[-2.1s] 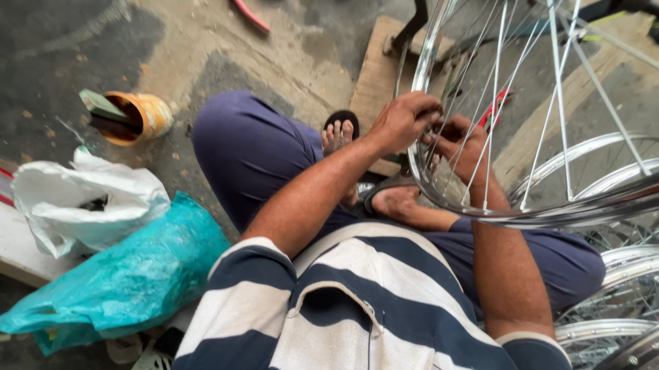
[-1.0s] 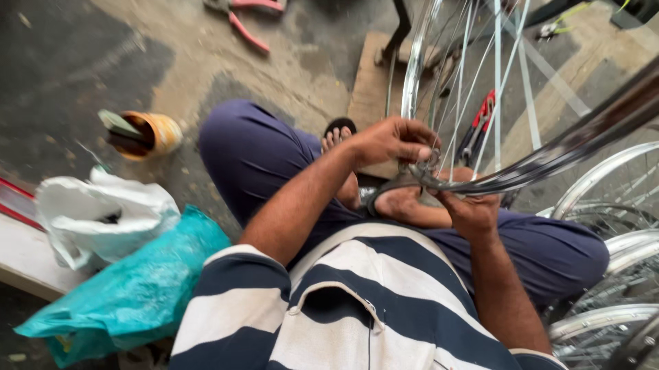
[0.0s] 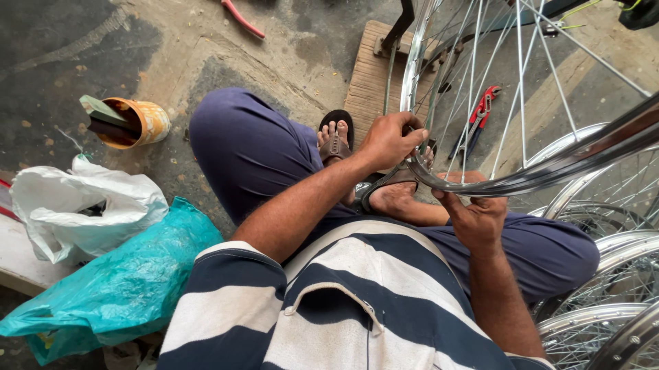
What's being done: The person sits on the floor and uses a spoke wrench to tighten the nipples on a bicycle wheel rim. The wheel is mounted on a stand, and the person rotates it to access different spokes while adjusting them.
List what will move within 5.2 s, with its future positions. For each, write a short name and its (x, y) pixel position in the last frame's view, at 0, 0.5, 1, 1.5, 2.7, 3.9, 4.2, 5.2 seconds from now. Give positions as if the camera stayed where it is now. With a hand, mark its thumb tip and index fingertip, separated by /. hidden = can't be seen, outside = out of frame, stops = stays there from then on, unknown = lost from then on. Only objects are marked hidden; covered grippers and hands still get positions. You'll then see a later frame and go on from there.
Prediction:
chrome spoked bicycle wheel: (525, 87) (530, 91) (535, 79) (538, 82) (525, 91) (533, 89) (538, 53) (602, 22)
small metal spoke wrench: (422, 147) (426, 149) (430, 152) (442, 163) (435, 151) (426, 132) hidden hidden
left hand: (423, 132)/(418, 129) (430, 145)/(425, 136) (440, 154)/(428, 137) (440, 121)/(437, 108) (428, 152)/(440, 137) (427, 116)/(428, 111) (424, 130)/(428, 117) (512, 180)/(497, 163)
right hand: (438, 189)/(441, 181) (437, 194)/(442, 185) (432, 184)/(435, 180) (451, 160)/(451, 148) (442, 156)/(439, 144) (424, 136)/(426, 125) (421, 142)/(421, 131) (448, 159)/(454, 148)

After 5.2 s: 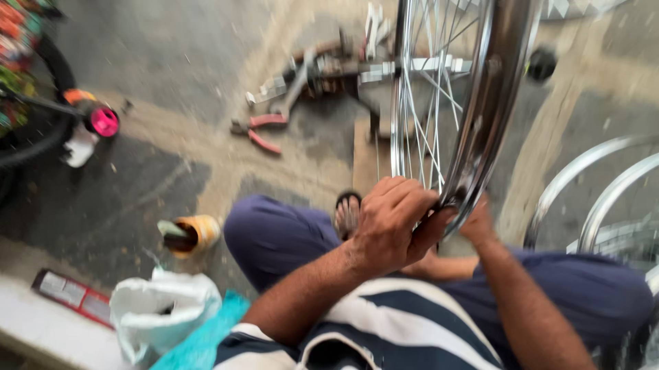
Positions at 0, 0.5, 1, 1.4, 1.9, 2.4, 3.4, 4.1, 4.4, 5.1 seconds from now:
chrome spoked bicycle wheel: (458, 98) (467, 160) (468, 162) (469, 159) (466, 158) (483, 141) (491, 134) stops
small metal spoke wrench: hidden hidden hidden hidden (446, 189) (413, 179) (430, 180) (419, 186) stops
left hand: (444, 222)/(430, 210) (397, 232)/(393, 220) (398, 231)/(394, 219) (405, 243)/(399, 227) (403, 234)/(398, 224) (409, 169)/(409, 154) (426, 174)/(405, 137) (425, 175)/(411, 140) (427, 176)/(411, 140) (418, 174)/(422, 169)
right hand: (445, 205)/(449, 195) (451, 199)/(453, 196) (453, 198)/(456, 193) (454, 196)/(457, 192) (445, 190)/(447, 180) (412, 184)/(411, 172) (423, 176)/(423, 167) (418, 186)/(412, 180) (417, 185)/(423, 185) (419, 189)/(419, 180)

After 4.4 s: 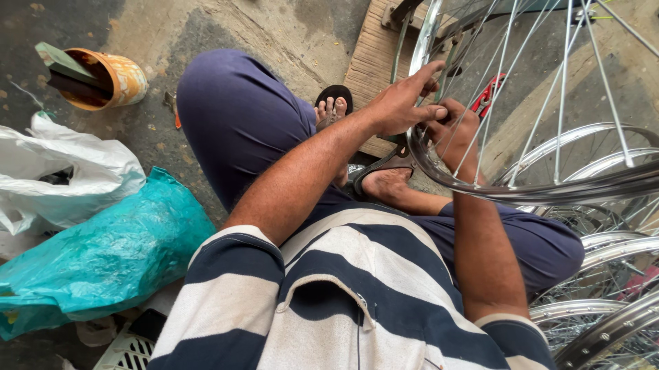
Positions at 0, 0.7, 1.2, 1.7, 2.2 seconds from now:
chrome spoked bicycle wheel: (535, 90) (539, 90) (546, 91) (550, 98) (550, 88)
small metal spoke wrench: (432, 121) (433, 125) (449, 148) (437, 143) (439, 128)
left hand: (442, 113)/(441, 62) (437, 109)/(442, 103) (435, 148)/(445, 134) (438, 138)/(435, 105) (451, 115)/(438, 68)
right hand: (423, 119)/(430, 121) (429, 125)/(431, 114) (457, 145)/(462, 133) (437, 134)/(436, 128) (433, 131)/(434, 118)

